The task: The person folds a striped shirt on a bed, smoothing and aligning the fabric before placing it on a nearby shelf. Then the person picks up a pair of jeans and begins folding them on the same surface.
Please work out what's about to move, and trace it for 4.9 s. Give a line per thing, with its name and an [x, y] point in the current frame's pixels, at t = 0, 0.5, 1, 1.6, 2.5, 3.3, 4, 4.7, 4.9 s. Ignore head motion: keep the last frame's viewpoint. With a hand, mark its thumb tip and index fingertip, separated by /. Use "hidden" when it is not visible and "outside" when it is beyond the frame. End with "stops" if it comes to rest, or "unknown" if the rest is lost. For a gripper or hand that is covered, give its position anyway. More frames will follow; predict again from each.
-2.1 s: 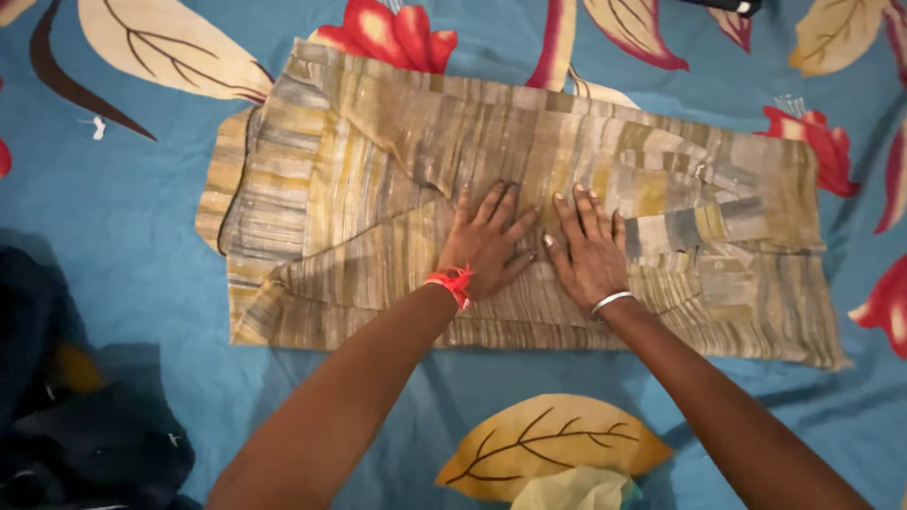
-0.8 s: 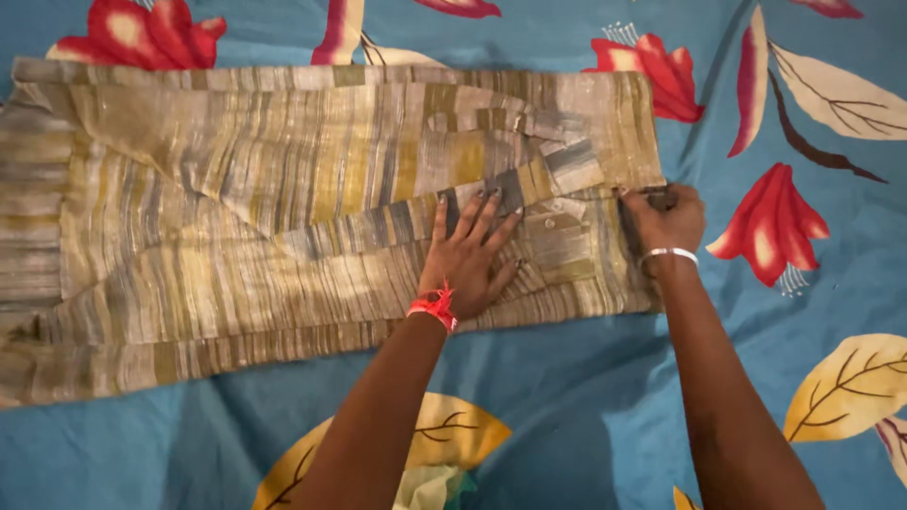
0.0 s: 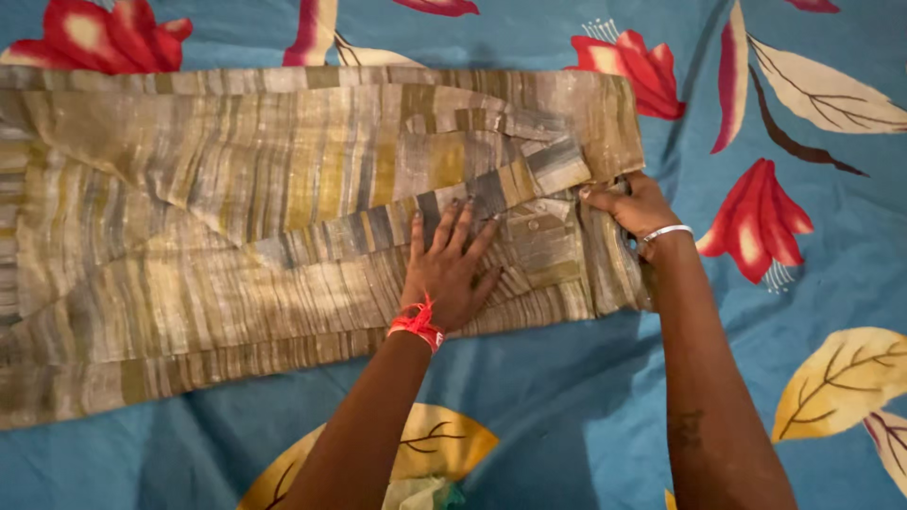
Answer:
striped beige shirt: [291, 227] [285, 229] [249, 238] [224, 242] [222, 240] [232, 240] [229, 235] [204, 242] [196, 232]
left hand: [498, 272]/[494, 218] [497, 275]/[494, 224] [339, 200]/[394, 206] [350, 232]/[343, 222] [358, 215]/[345, 214] [378, 326]/[365, 326] [366, 259]/[338, 227] [376, 239]/[336, 189] [380, 204]/[335, 148]
right hand: [585, 196]/[591, 179] [557, 171]/[574, 154] [410, 189]/[402, 167] [447, 236]/[431, 199] [445, 243]/[438, 206] [385, 276]/[396, 226] [386, 288]/[382, 232] [437, 229]/[437, 186] [437, 220]/[438, 177]

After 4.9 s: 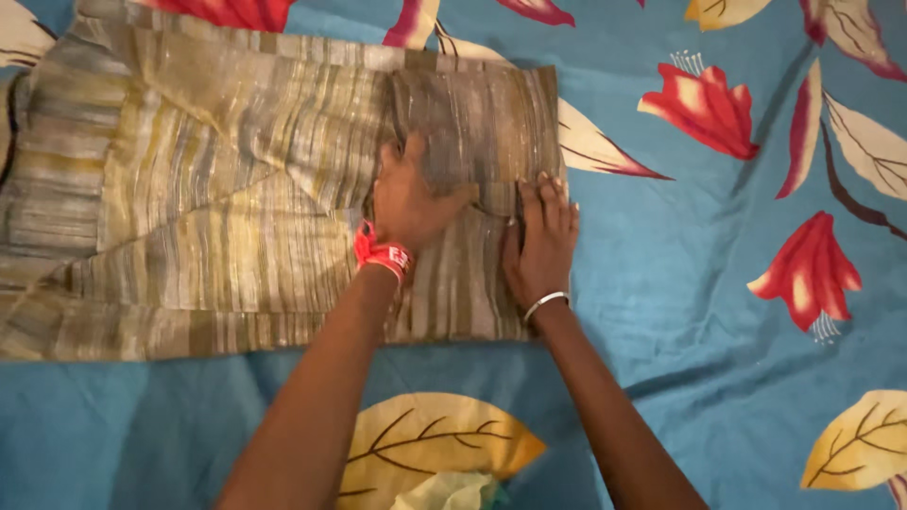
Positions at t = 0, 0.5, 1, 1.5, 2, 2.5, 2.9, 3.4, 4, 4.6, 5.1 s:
striped beige shirt: [283, 195] [299, 199] [301, 197] [305, 205] [305, 204] [317, 201] [337, 203] [325, 201] [326, 206] [322, 210] [319, 207]
left hand: [465, 199]/[432, 137] [453, 123]/[457, 77] [477, 154]/[467, 107] [465, 173]/[457, 136] [502, 264]/[484, 209] [466, 310]/[460, 245] [413, 331]/[408, 293] [444, 288]/[446, 225] [432, 268]/[436, 214] [448, 213]/[430, 217] [459, 204]/[414, 181]
right hand: [515, 224]/[525, 182] [506, 222]/[519, 178] [497, 198]/[513, 150] [509, 133]/[528, 93] [518, 279]/[559, 228] [539, 261]/[581, 217] [554, 230]/[557, 222] [546, 229]/[552, 210] [545, 233]/[560, 207] [473, 231]/[488, 181] [477, 230]/[488, 186]

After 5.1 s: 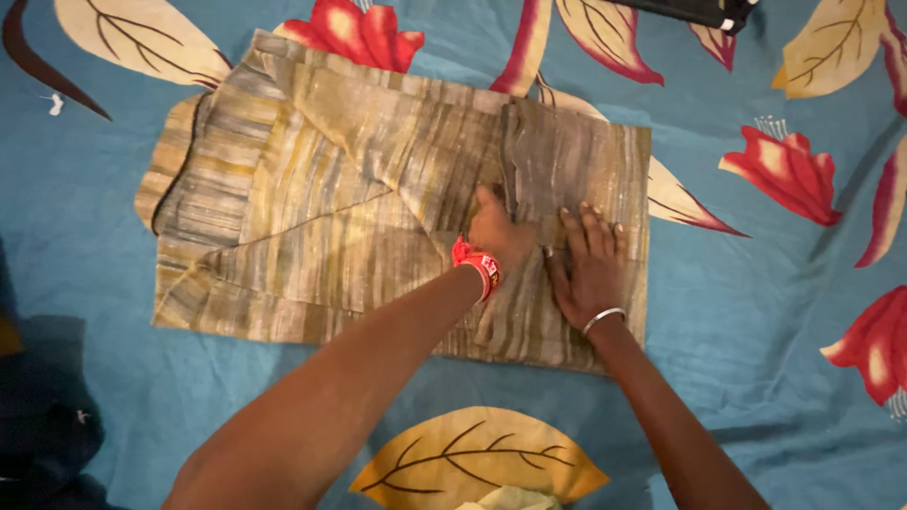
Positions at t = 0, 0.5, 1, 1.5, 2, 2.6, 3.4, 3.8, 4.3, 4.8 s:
left hand: [533, 224]/[489, 197] [540, 226]/[510, 215] [529, 211]/[504, 206] [558, 165]/[551, 182] [552, 175]/[535, 185] [549, 185]/[517, 186] [527, 204]/[517, 216] [526, 204]/[508, 205] [522, 206]/[508, 198] [524, 212]/[506, 173]
right hand: [550, 252]/[566, 210] [551, 250]/[567, 210] [557, 256]/[569, 218] [515, 265]/[575, 216] [589, 263]/[584, 233] [591, 238]/[584, 233] [501, 271]/[513, 228] [611, 253]/[616, 230] [627, 248]/[650, 224] [609, 257]/[628, 204]

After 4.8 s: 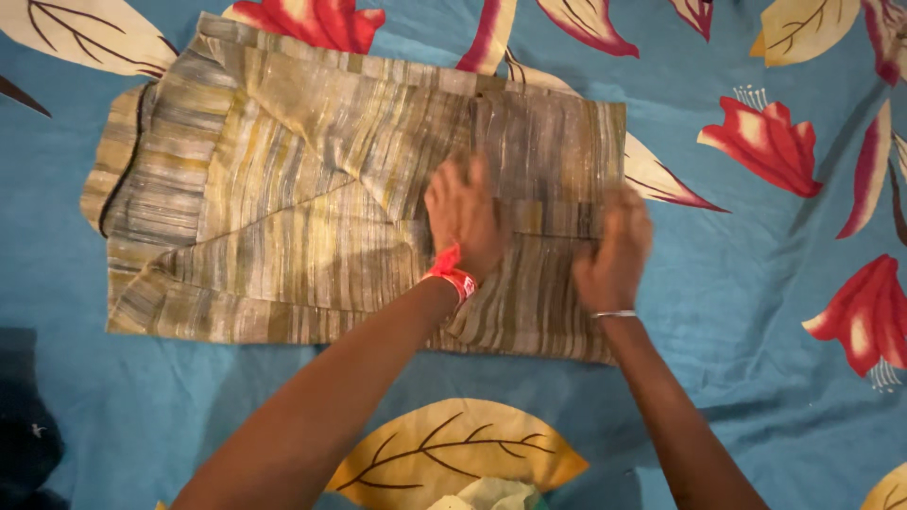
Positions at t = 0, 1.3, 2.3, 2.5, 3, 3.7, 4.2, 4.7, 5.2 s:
striped beige shirt: [368, 201] [370, 204] [389, 207] [387, 212] [386, 211] [343, 200] [299, 198] [288, 198] [291, 191]
left hand: [503, 203]/[484, 163] [567, 271]/[561, 207] [469, 344]/[503, 225] [490, 343]/[499, 229] [490, 330]/[500, 235] [450, 138]/[465, 151] [342, 189]/[331, 152] [354, 185]/[339, 134] [349, 180]/[324, 133]
right hand: [591, 246]/[609, 192] [519, 242]/[530, 191] [561, 314]/[585, 260] [601, 284]/[610, 230] [596, 230]/[612, 225] [474, 181]/[493, 134] [403, 230]/[399, 158] [399, 239]/[407, 176] [402, 239]/[408, 176]

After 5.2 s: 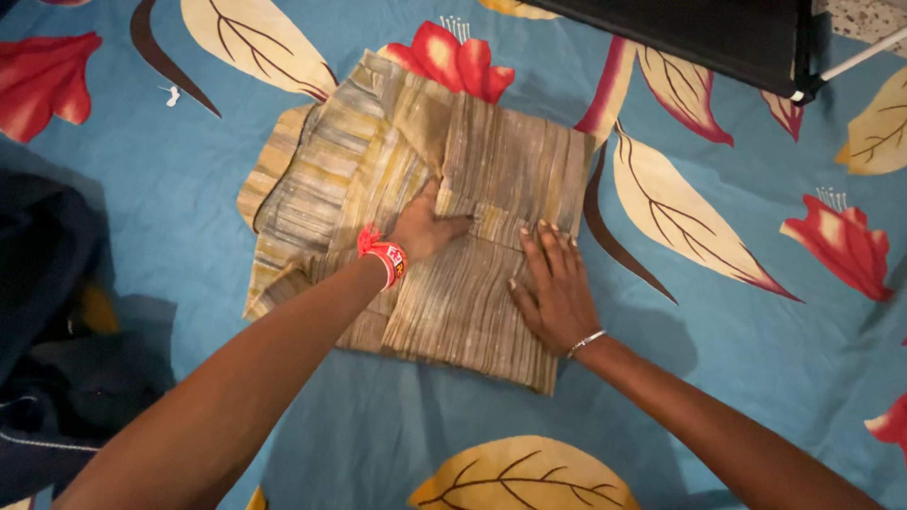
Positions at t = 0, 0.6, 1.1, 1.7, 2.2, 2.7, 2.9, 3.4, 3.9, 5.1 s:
striped beige shirt: [418, 227] [422, 226] [488, 245] [484, 253] [484, 255] [480, 247] [487, 245] [478, 249] [476, 252] [498, 252]
left hand: [468, 223]/[448, 180] [522, 235]/[505, 191] [738, 369]/[738, 331] [613, 314]/[568, 279] [643, 293]/[612, 249] [621, 277]/[617, 265] [619, 275]/[619, 258] [612, 270]/[593, 246] [634, 270]/[624, 250] [628, 345]/[591, 275]
right hand: [512, 283]/[527, 228] [548, 262]/[555, 231] [724, 277]/[723, 275] [675, 319]/[702, 282] [653, 339]/[678, 296] [655, 338]/[676, 299] [658, 337]/[677, 299] [705, 279]/[730, 264] [738, 262]/[745, 266] [646, 432]/[675, 363]

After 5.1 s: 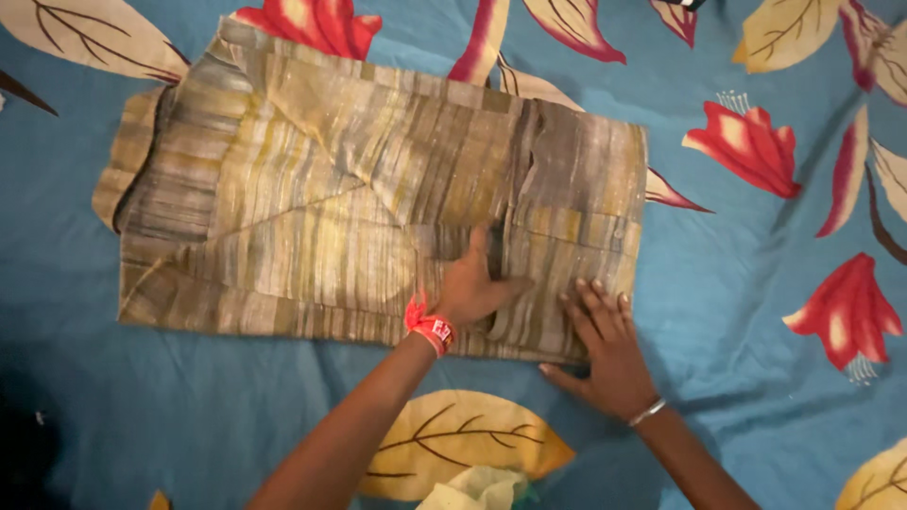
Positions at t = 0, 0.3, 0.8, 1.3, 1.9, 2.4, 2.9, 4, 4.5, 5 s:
striped beige shirt: [380, 207] [384, 211] [384, 210] [388, 209] [373, 213] [369, 214] [374, 215] [369, 209] [379, 216] [324, 217]
left hand: [525, 284]/[486, 218] [534, 297]/[504, 226] [539, 306]/[515, 227] [537, 308]/[496, 232] [514, 249]/[467, 204] [544, 254]/[537, 207] [549, 257]/[526, 204] [541, 255]/[528, 196] [454, 223]/[461, 219] [405, 219]/[416, 215]
right hand: [546, 366]/[566, 295] [563, 366]/[572, 304] [619, 333]/[595, 294] [630, 362]/[614, 307] [542, 265]/[549, 218] [554, 265]/[559, 219] [565, 202]/[587, 163] [600, 247]/[618, 238] [550, 217]/[567, 177] [419, 227]/[428, 175]

